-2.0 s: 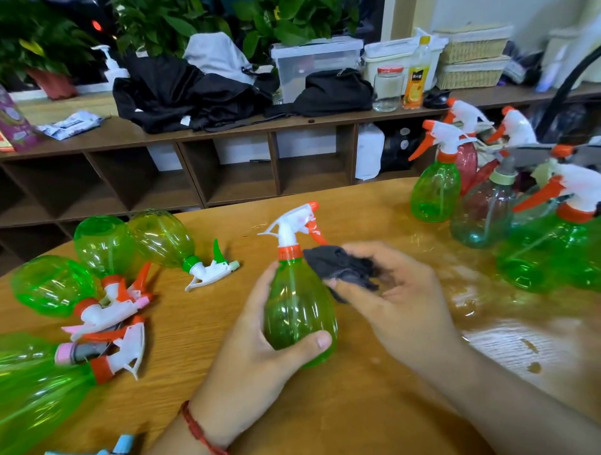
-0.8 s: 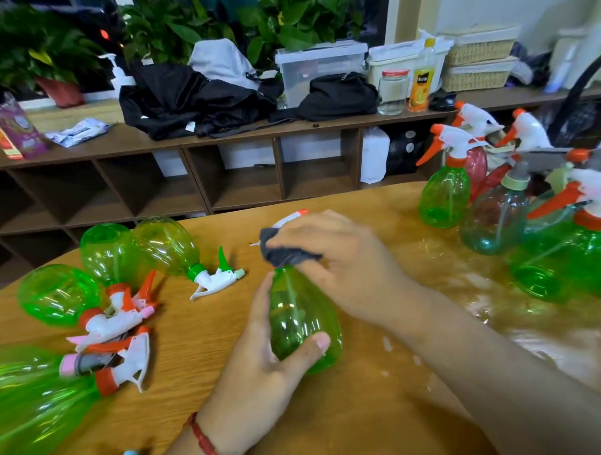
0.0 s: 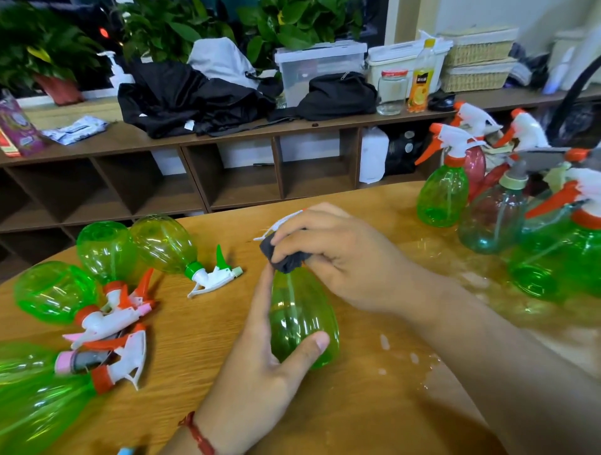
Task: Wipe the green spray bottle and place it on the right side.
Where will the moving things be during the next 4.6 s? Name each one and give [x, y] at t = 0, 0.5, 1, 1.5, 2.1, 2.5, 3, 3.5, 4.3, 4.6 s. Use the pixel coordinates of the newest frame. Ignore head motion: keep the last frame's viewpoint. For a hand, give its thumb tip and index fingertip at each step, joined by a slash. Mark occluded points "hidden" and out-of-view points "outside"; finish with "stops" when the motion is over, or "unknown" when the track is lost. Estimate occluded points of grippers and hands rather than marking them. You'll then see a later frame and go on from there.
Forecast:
green spray bottle with white and orange trigger: [301, 305] [299, 300] [293, 298] [290, 297] [284, 292] [271, 290] [272, 285] [289, 304] [286, 297] [297, 299]
dark gray cloth: [285, 253] [340, 205] [316, 244] [328, 237] [331, 229] [317, 234] [303, 237] [327, 235] [331, 211] [294, 217]
left hand: [332, 334]/[274, 254] [329, 340]/[265, 253] [316, 323]/[266, 248] [311, 331]/[262, 250] [313, 323]/[263, 242] [301, 320]/[245, 244] [298, 314]/[257, 237] [306, 347]/[288, 265] [315, 325]/[271, 248] [324, 329]/[284, 255]
right hand: [321, 251]/[283, 253] [363, 213]/[331, 203] [331, 242]/[299, 234] [340, 240]/[311, 233] [324, 228]/[316, 215] [306, 234]/[297, 218] [297, 239]/[290, 220] [299, 244]/[300, 209] [301, 216]/[318, 187] [293, 235]/[288, 193]

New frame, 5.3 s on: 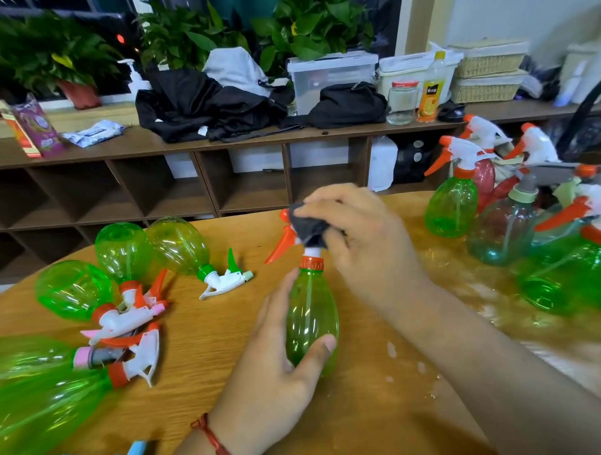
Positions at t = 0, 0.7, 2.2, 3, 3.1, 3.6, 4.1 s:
green spray bottle with white and orange trigger: [313, 306] [302, 305] [307, 307] [460, 385] outside outside outside
dark gray cloth: [310, 225] [325, 255] [349, 243] [532, 264] outside outside outside
left hand: [332, 338]/[301, 266] [325, 333]/[290, 262] [316, 331]/[299, 272] [407, 408]/[390, 317] [464, 448]/[449, 344] outside outside/[590, 270]
right hand: [336, 230]/[303, 212] [331, 251]/[303, 244] [359, 241]/[337, 237] [474, 273]/[488, 231] [585, 304]/outside outside outside

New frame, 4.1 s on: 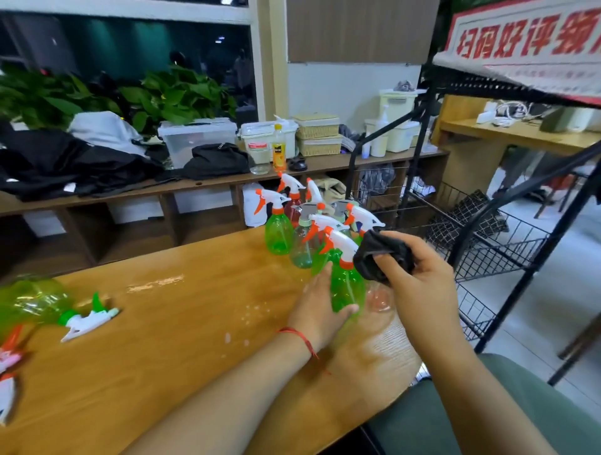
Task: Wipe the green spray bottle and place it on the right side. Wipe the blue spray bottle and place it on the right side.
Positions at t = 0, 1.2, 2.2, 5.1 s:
green spray bottle with white and orange trigger: [347, 284] [316, 288] stops
dark gray cloth: [381, 256] outside [183, 279] [138, 308]
blue spray bottle with gray and blue trigger: hidden outside [135, 314] [106, 319]
left hand: [356, 302]/[327, 260] outside [148, 320]/[133, 309] [89, 308]/[102, 286]
right hand: [380, 256]/[380, 236] outside [177, 277]/[179, 259] [138, 319]/[124, 305]

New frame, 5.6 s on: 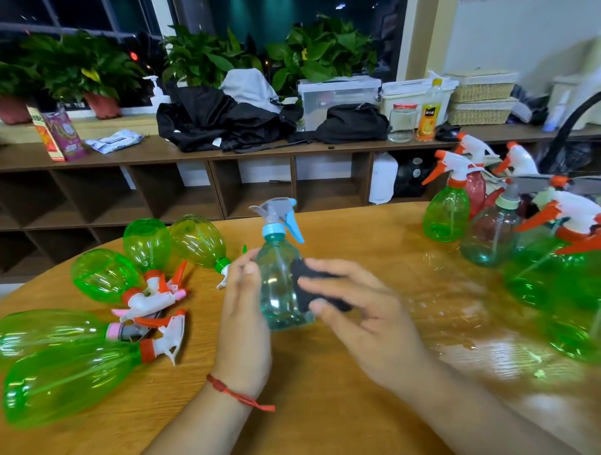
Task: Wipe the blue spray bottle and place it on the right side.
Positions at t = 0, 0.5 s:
dark gray cloth: [316, 285] [322, 262]
blue spray bottle with gray and blue trigger: [281, 277] [300, 289]
left hand: [252, 260]/[265, 245] [281, 274]/[291, 252]
right hand: [313, 298]/[300, 276] [325, 269]/[310, 249]

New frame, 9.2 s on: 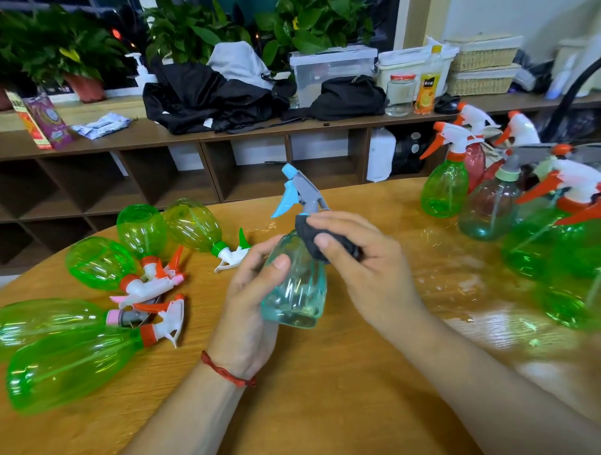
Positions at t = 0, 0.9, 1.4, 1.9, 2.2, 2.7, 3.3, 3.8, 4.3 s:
dark gray cloth: [324, 239] [326, 240] [310, 277] [323, 253] [292, 292] [298, 283] [322, 238] [298, 274] [321, 241]
blue spray bottle with gray and blue trigger: [297, 272] [294, 267] [284, 263] [299, 272] [269, 259] [269, 263] [294, 273] [267, 264] [293, 275]
left hand: [283, 262]/[287, 241] [278, 245]/[288, 236] [267, 247]/[279, 236] [286, 256]/[287, 232] [249, 243]/[257, 226] [253, 245]/[261, 233] [270, 249]/[292, 237] [249, 249]/[258, 233] [275, 261]/[282, 237]
right hand: [322, 238]/[313, 221] [327, 242]/[318, 224] [313, 280]/[303, 261] [325, 253]/[314, 239] [297, 291]/[285, 275] [302, 282]/[290, 266] [325, 243]/[315, 221] [306, 273]/[295, 255] [324, 242]/[313, 224]

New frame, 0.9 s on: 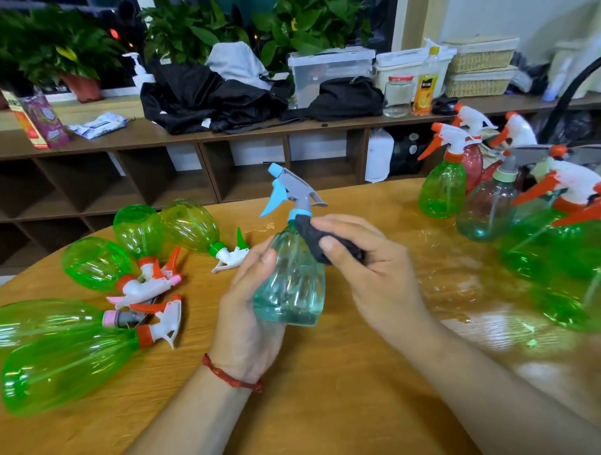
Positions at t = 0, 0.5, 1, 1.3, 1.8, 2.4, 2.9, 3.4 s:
dark gray cloth: [324, 240] [308, 277] [321, 253] [290, 292] [295, 284] [320, 238] [296, 274] [319, 241]
blue spray bottle with gray and blue trigger: [292, 267] [282, 263] [297, 272] [266, 259] [267, 263] [292, 273] [265, 264] [291, 276]
left hand: [276, 245]/[286, 237] [264, 247]/[277, 237] [283, 257]/[285, 233] [247, 243]/[255, 227] [250, 245]/[259, 233] [268, 249]/[290, 237] [247, 249]/[256, 233] [273, 261]/[280, 237]
right hand: [325, 242]/[316, 224] [311, 280]/[301, 261] [323, 253]/[312, 239] [295, 291]/[283, 276] [300, 282]/[288, 267] [323, 243]/[313, 221] [304, 273]/[293, 255] [322, 242]/[311, 224]

